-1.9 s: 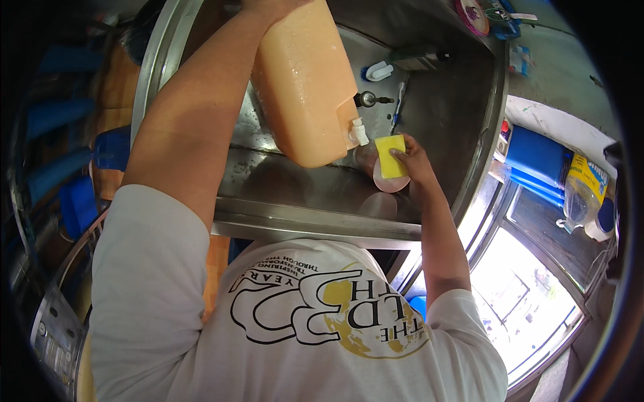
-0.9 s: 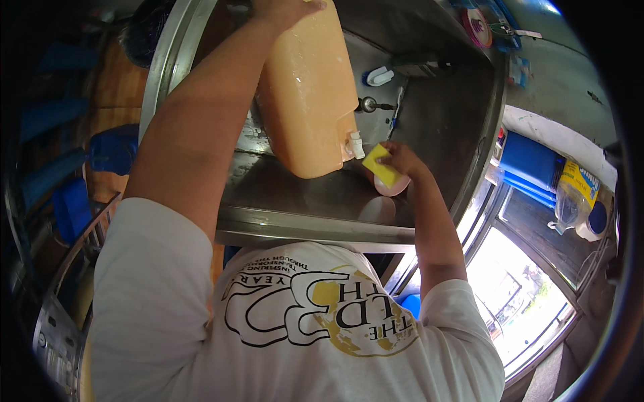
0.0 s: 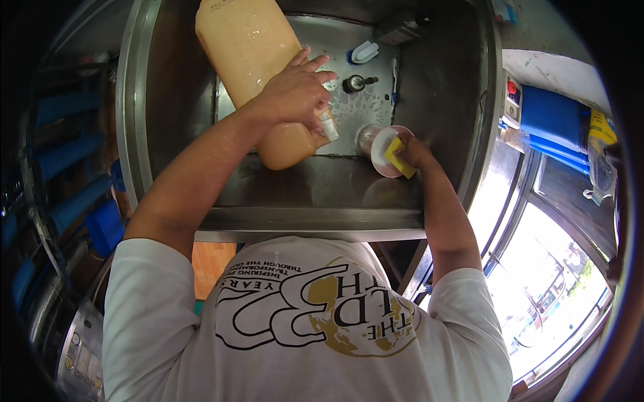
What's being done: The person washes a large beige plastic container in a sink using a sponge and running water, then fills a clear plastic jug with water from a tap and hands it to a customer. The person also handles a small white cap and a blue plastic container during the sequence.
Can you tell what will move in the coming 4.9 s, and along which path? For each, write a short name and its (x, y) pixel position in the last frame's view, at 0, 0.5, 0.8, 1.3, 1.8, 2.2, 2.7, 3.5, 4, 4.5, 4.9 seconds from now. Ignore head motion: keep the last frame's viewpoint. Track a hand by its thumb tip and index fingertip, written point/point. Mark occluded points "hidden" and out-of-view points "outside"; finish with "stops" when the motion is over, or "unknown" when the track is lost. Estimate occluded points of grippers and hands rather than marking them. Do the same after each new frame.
large beige plastic container with spigot: (260, 72) (259, 72) (261, 76) (262, 73) (255, 68) (256, 75) (256, 74) (276, 71) (273, 72) (278, 72) (279, 71)
yellow sponge: (399, 158) (396, 156) (398, 157) (393, 152) (392, 145) stops
left hand: (311, 127)/(309, 110) (320, 128)/(310, 111) (323, 130)/(318, 116) (323, 126)/(317, 116) (331, 124)/(319, 114) (322, 108)/(327, 95) (319, 153)/(316, 118) (322, 153)/(322, 124) (326, 154)/(318, 124) stops
right hand: (395, 154)/(398, 136) (392, 153)/(393, 136) (393, 153)/(394, 136) (400, 142)/(401, 127) (449, 122)/(455, 116) (480, 112)/(481, 107) (480, 113)/(480, 104) (475, 122)/(476, 111) (379, 146)/(374, 134) (358, 151)/(344, 138) (357, 155)/(348, 145)

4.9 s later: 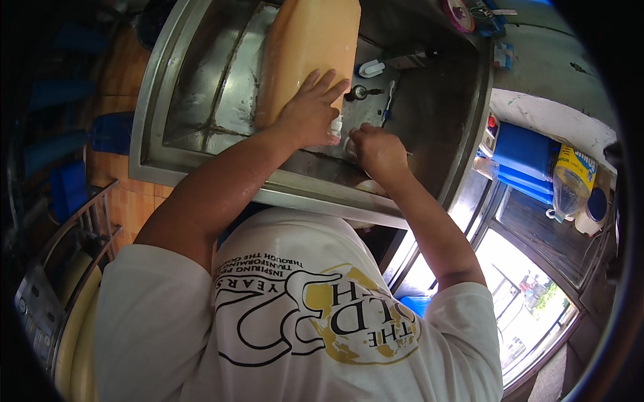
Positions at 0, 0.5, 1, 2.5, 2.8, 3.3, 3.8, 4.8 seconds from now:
large beige plastic container with spigot: (310, 58) (310, 59) (310, 60) (308, 58) (309, 57) (302, 55) stops
thin white-handled cleaning brush: (380, 143) (371, 138) (374, 141) (364, 137) (365, 131) (359, 132) (355, 127) (354, 129)
left hand: (335, 139)/(330, 116) (335, 138)/(330, 116) (336, 138)/(331, 117) (328, 140)/(324, 114) (324, 140)/(320, 112) (316, 139)/(311, 111) (310, 138)/(306, 109) (310, 139)/(307, 109)
right hand: (359, 146)/(353, 137) (354, 145)/(351, 140) (352, 143)/(352, 140) (355, 137)/(346, 130) (350, 136)/(342, 129) (348, 139)/(340, 134) (342, 136)/(333, 131) (339, 141)/(331, 137)

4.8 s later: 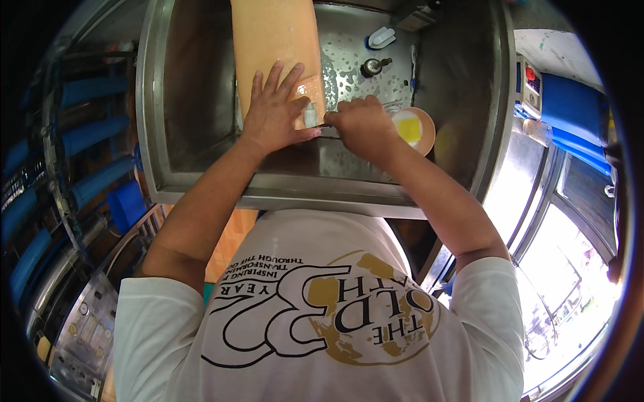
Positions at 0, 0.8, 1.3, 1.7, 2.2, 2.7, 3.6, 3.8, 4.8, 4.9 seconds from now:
thin white-handled cleaning brush: (358, 114) (358, 117) (362, 123) (361, 123) (360, 117) (371, 113) (368, 127) (367, 123) (368, 120) (366, 118)
left hand: (315, 133)/(305, 103) (323, 136)/(309, 108) (323, 139)/(315, 107) stops
right hand: (343, 130)/(335, 127) (334, 127)/(328, 122) (342, 131)/(331, 124) (342, 128)/(336, 122) (338, 129)/(331, 122) (349, 120)/(342, 115) (350, 132)/(341, 127) (350, 129)/(340, 123) stops

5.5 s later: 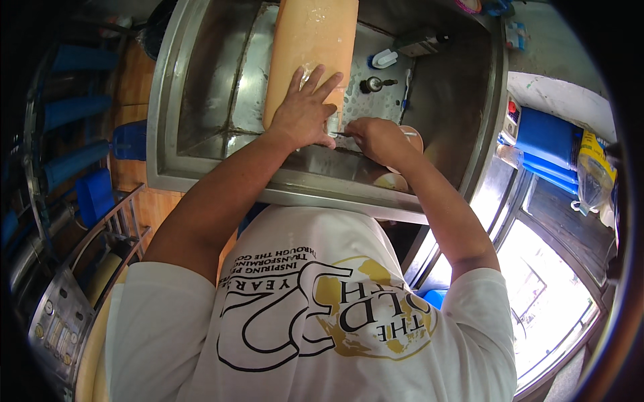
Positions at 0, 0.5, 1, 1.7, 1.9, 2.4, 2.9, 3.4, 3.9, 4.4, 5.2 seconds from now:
large beige plastic container with spigot: (311, 58) (312, 57) (313, 57) (314, 54) (318, 55) (319, 55) (314, 58) (314, 57) (304, 55) (311, 58) (325, 61)
thin white-handled cleaning brush: (375, 134) (374, 127) (368, 111) (396, 121) (385, 124) (382, 139) (371, 143) (367, 134) (353, 130) (373, 128) (398, 123)
left hand: (331, 145)/(329, 113) (332, 144)/(329, 112) (330, 145)/(331, 114) (319, 144)/(337, 104) (322, 142)/(338, 102) (321, 141)/(330, 102) (318, 139)/(322, 101) (314, 140)/(322, 99) (302, 137)/(309, 93) (318, 138)/(321, 96) (349, 138)/(347, 101)
right hand: (357, 136)/(348, 129) (355, 135)/(348, 127) (347, 131)/(343, 126) (377, 120)/(371, 115) (367, 129)/(359, 125) (363, 140)/(352, 133) (357, 139)/(347, 129) (354, 133)/(346, 123) (332, 134)/(325, 122) (327, 137)/(343, 128) (361, 135)/(376, 130)

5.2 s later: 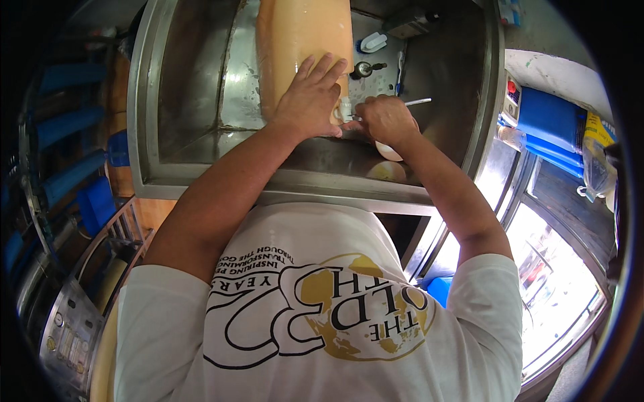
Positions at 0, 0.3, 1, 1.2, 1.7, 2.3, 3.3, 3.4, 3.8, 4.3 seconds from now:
large beige plastic container with spigot: (305, 50) (306, 51) (307, 51) (311, 50) (317, 52) (293, 52) (275, 42) (274, 41) (271, 41) (268, 44)
thin white-handled cleaning brush: (389, 109) (392, 108) (391, 111) (394, 104) (404, 106) (367, 113) (339, 101) (347, 106) (325, 122) (305, 122)
left hand: (337, 128)/(332, 90) (341, 129)/(336, 90) (342, 130)/(337, 93) (345, 132)/(345, 90) (354, 135)/(374, 87) (309, 133)/(316, 90) (276, 135)/(285, 87) (272, 136)/(281, 86) (267, 130)/(266, 85) (267, 127)/(258, 87)
right hand: (351, 124)/(367, 118) (355, 124)/(370, 118) (356, 129)/(369, 121) (358, 123)/(369, 116) (377, 128)/(384, 122) (332, 130)/(347, 112) (301, 138)/(313, 123) (308, 131)/(317, 117) (302, 115)/(302, 107) (282, 119)/(281, 117)

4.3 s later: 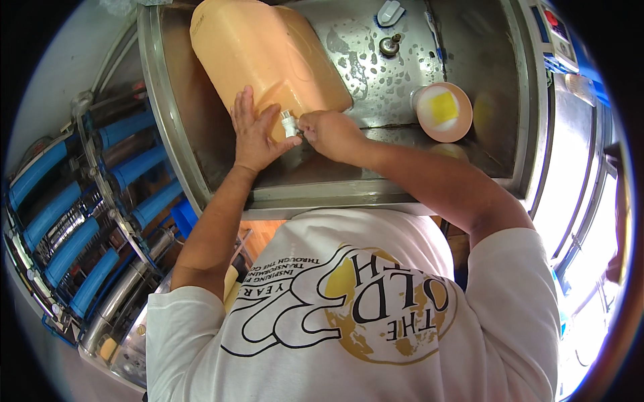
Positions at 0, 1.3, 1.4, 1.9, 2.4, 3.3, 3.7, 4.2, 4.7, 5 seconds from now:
large beige plastic container with spigot: (267, 65) (282, 49) (291, 46) (306, 50) (312, 48) (306, 49) (307, 51) (310, 52) (306, 53) (303, 52)
thin white-handled cleaning brush: (330, 127) (398, 98) (413, 91) (427, 71) (432, 56) (436, 70) (441, 78) (439, 69) (448, 74) (440, 66)
left hand: (298, 140)/(277, 107) (341, 130)/(334, 86) (342, 123)/(338, 76) (376, 114)/(365, 59) (375, 114)/(377, 58) (381, 113)/(370, 47) (385, 110)/(375, 46) (391, 111)/(378, 47) (387, 108)/(372, 46) (386, 109)/(372, 48)
right hand: (305, 131)/(305, 128) (365, 96)/(363, 92) (382, 85)/(380, 79) (403, 84)/(399, 81) (414, 76)/(415, 75) (421, 89)/(422, 87) (427, 92)/(430, 91) (421, 84)/(424, 82) (429, 83)/(432, 82) (422, 79)/(422, 77)

